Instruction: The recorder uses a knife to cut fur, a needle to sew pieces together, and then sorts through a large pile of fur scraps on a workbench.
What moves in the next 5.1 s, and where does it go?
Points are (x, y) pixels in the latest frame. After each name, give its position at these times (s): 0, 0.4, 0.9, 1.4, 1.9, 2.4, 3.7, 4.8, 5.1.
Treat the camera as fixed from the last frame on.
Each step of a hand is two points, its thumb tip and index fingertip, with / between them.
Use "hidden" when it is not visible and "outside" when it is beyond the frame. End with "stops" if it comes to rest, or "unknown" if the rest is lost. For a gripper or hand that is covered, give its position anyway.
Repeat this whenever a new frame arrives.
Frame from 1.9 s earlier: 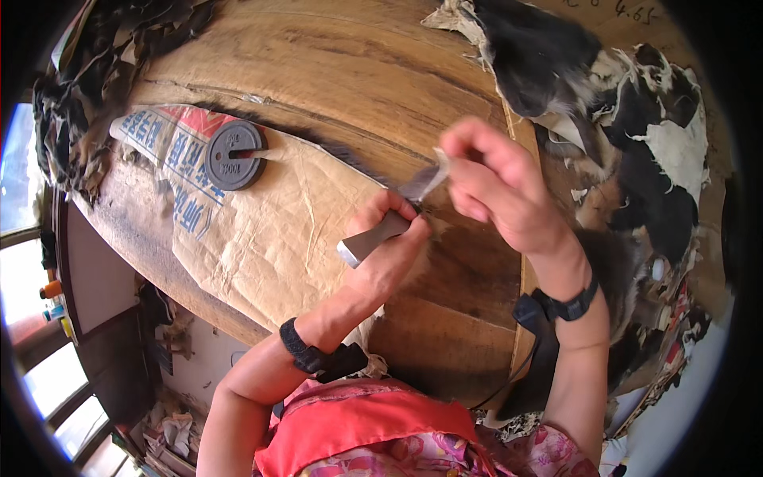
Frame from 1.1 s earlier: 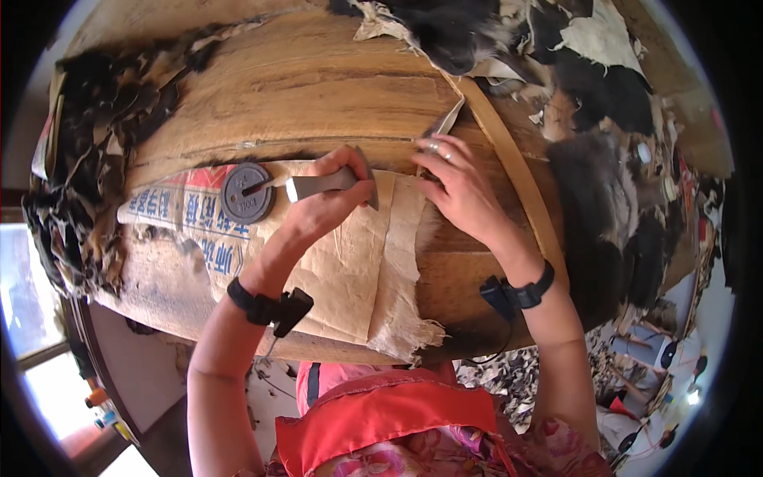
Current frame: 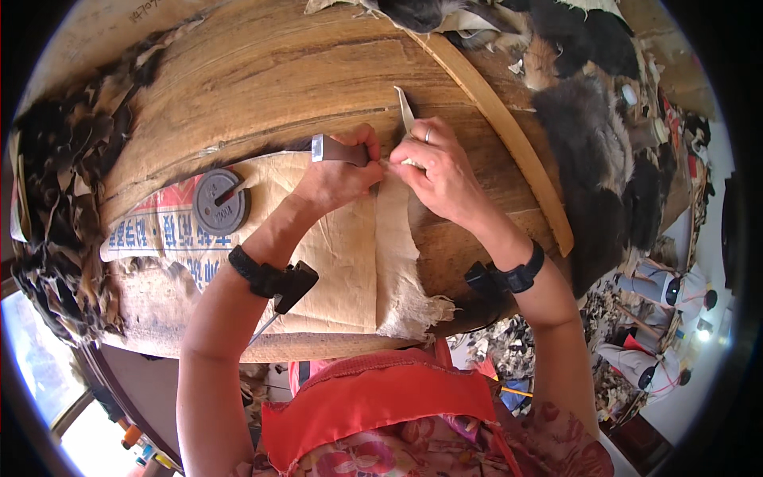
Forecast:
metal fur-cutting knife: (343, 151) (341, 165) (346, 215) (354, 244) (377, 160) (172, 240) (158, 242) (153, 190) (487, 110)
round slotted iron weight: (221, 202) (221, 202) (229, 198) (237, 168) (230, 175) stops
printed brown paper template with white backing: (304, 244) (304, 244) (304, 244) (278, 234) (271, 232) stops
long wooden ruler: (505, 129) (505, 129) (505, 129) (505, 129) hidden hidden hidden hidden (411, 69)
large cream-backed fur pelt: (398, 256) (398, 256) (398, 256) (417, 270) (329, 226) stops
narrow dark fur strip: (405, 117) (433, 129) stops
left hand: (377, 169)/(371, 163) (373, 156)/(373, 144) (258, 218)/(235, 152) (268, 182)/(243, 133) (181, 269)/(163, 251) (191, 288)/(184, 272) (165, 266)/(167, 262) (214, 325)/(206, 309) (206, 304)/(205, 281)
right hand: (397, 164)/(400, 163) (401, 183)/(415, 122) (346, 229)/(340, 208) (360, 257)/(347, 232) (375, 100)/(340, 135) (158, 248)/(168, 246) (152, 257)/(157, 249) (141, 203)/(162, 204) (464, 121)/(485, 124)

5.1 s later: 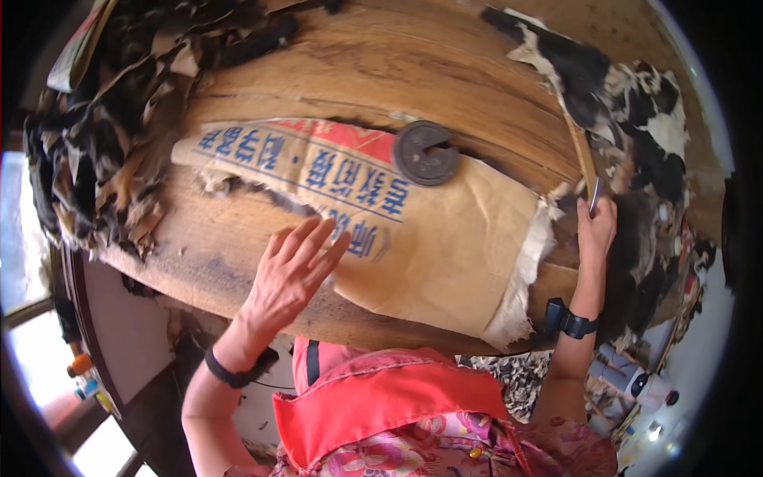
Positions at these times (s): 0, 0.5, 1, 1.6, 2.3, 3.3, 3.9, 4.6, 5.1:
metal fur-cutting knife: (595, 197) (597, 237) (609, 266) (538, 208) (532, 178) (492, 165) (502, 202) (477, 183) (407, 198)
printed brown paper template with white backing: (393, 221) (404, 232) (434, 147) (426, 134) (444, 160) (395, 146) (409, 126) (433, 119) (433, 119)
long wooden ruler: (582, 155) (583, 172) (608, 189) (486, 189) (497, 157) (455, 143) (428, 185) (439, 162) (445, 159)
left hand: (319, 266)/(337, 241) (323, 202)/(347, 190) (371, 103)/(364, 96) (345, 119)/(338, 98) (375, 189)/(401, 167) (329, 189)/(343, 159) (323, 149)/(325, 143) (346, 191)/(400, 169) (357, 194)/(404, 186)
right hand: (578, 198)/(589, 205) (586, 239)/(597, 242) (598, 271)/(617, 251) (536, 217)/(536, 185) (528, 189)/(530, 157) (484, 171)/(481, 135) (508, 214)/(494, 178) (468, 181)/(471, 147) (385, 206)/(416, 200)

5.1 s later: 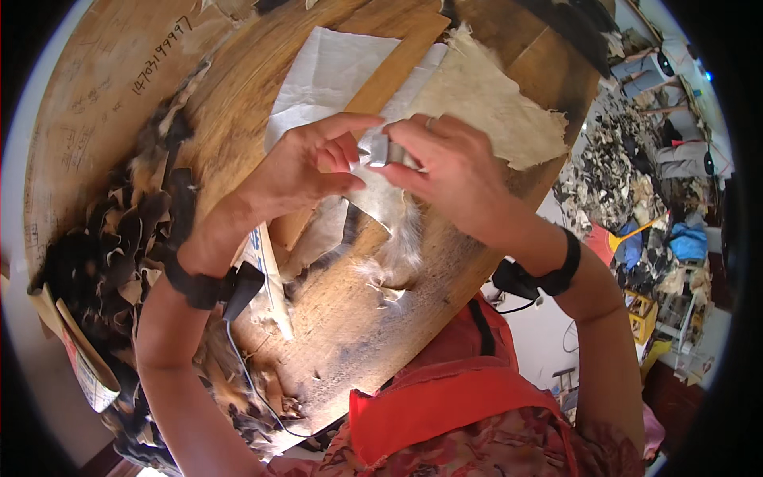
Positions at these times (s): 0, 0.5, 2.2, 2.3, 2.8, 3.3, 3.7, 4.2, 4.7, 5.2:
metal fur-cutting knife: (381, 149) (316, 174) (401, 77) (404, 77) (581, 3) (503, 53) (560, 10) outside (453, 113) (476, 110)
printed brown paper template with white backing: (324, 89) (324, 89) (318, 110) (323, 107) (367, 153) (405, 177) (338, 123) (390, 169) (400, 182) (400, 182)
long wooden ruler: (367, 101) (367, 101) (352, 138) (356, 137) outside (398, 87) outside outside (391, 142) (396, 142)
left hand: (356, 192)/(371, 149) (352, 184)/(349, 176) (285, 139)/(281, 135) (289, 134)/(288, 130) (393, 210)/(381, 188) (442, 273)/(427, 248) (286, 172)/(286, 159) (431, 259)/(421, 239) (438, 289)/(432, 268) (429, 287)/(429, 268)
right hand: (378, 171)/(387, 142) (372, 227)/(375, 208) (403, 92)/(370, 76) (413, 89)/(377, 73) (574, 13)/outside (504, 61)/(481, 37) (549, 25)/outside (523, 13)/outside (451, 116)/(423, 102) (388, 221)/(353, 222)

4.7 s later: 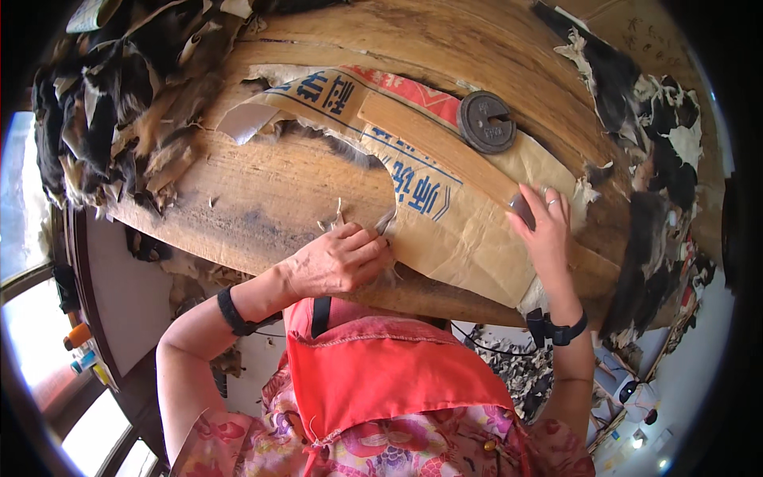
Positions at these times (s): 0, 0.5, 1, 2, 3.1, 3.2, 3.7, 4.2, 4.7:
metal fur-cutting knife: (523, 210) (535, 229) (535, 229) (535, 229) (559, 224) (567, 213) (418, 249) (414, 253) (412, 212)
left hand: (363, 271)/(382, 255) (363, 262)/(381, 252) (368, 262)/(381, 252) (369, 259)/(380, 260) (353, 269)/(379, 251) (349, 266)/(374, 251) (351, 272)/(373, 254) (368, 245)/(375, 239) (359, 227)/(367, 225)
right hand: (520, 209)/(524, 180) (403, 192)/(389, 160) (388, 201)/(389, 156) (412, 157)/(440, 114) (571, 183)/(560, 187) (583, 185)/(565, 182) (404, 227)/(396, 212) (398, 238)/(390, 222) (390, 212)/(389, 199)

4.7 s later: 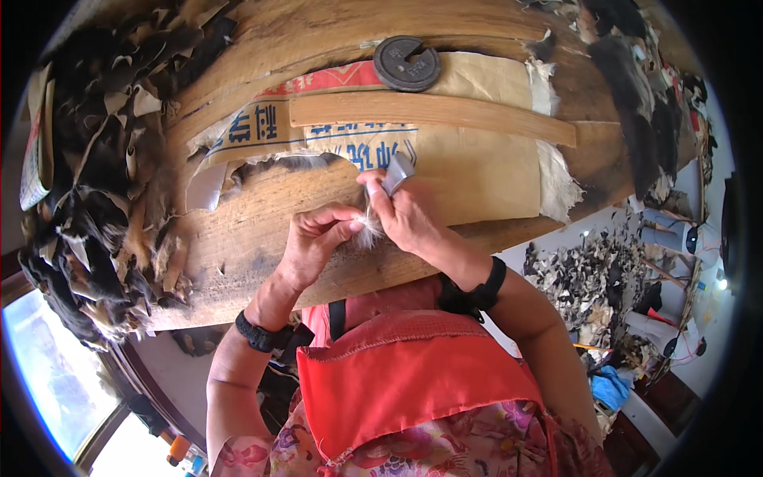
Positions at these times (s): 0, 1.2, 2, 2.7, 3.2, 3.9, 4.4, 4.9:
metal fur-cutting knife: (389, 181) (587, 107) (475, 64) (462, 130) (343, 153) (339, 163) (347, 168) (366, 147)
printed brown paper template with white backing: (399, 141) (425, 120) (433, 26) stops
long wooden ruler: (435, 111) (471, 33) (394, 69) (386, 51) stops
left hand: (350, 221)/(357, 215) (376, 160)/(382, 155) (364, 205)/(383, 198) (382, 160)/(405, 134) (375, 171)/(374, 161) (376, 173)/(377, 165) (376, 190)/(374, 182) (390, 165)/(391, 159)
right hand: (371, 192)/(365, 182) (574, 118)/(583, 77) (457, 74)/(450, 45) (443, 144)/(468, 124) (397, 183)/(394, 193) (381, 198)/(387, 203) (377, 195)/(377, 204) (369, 193)/(375, 205)

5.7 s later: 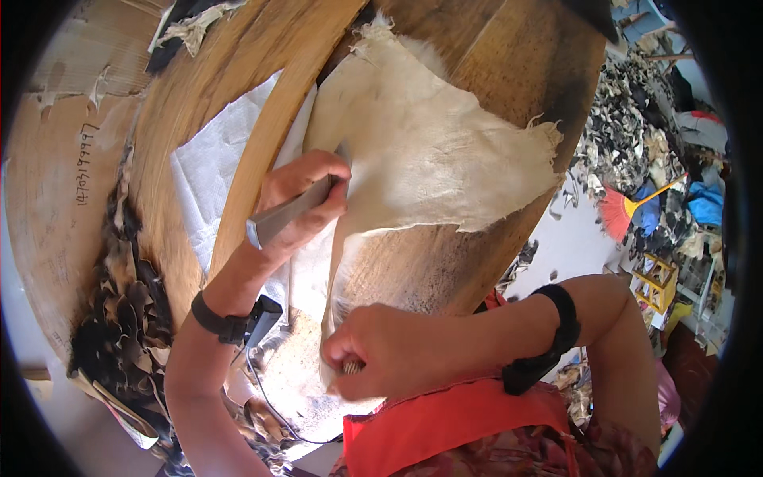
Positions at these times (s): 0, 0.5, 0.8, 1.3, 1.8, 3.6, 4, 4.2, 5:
metal fur-cutting knife: (296, 207) (333, 66) (319, 43) (526, 102) (504, 70) (480, 7) stops
large cream-backed fur pelt: (393, 155) (403, 149) (323, 189) stops
cream-backed fur piece with thin tail: hidden hidden (431, 162) (410, 155) (487, 189) (483, 166) (435, 188) (436, 188) (431, 178)
left hand: (337, 186)/(341, 178) (368, 68)/(374, 60) (357, 47)/(357, 37) (414, 208)/(415, 131) (407, 76)/(409, 51) (424, 215)/(403, 216) (365, 217)/(358, 221) (366, 231)/(357, 229) (464, 194)/(407, 149)
right hand: (342, 389)/(354, 382) outside/(418, 464) (424, 428)/(421, 368) (496, 105)/(485, 94) (484, 59)/(455, 66) (470, 22)/(477, 10) (407, 79)/(384, 58) (404, 107)/(395, 89) (390, 59)/(385, 51)

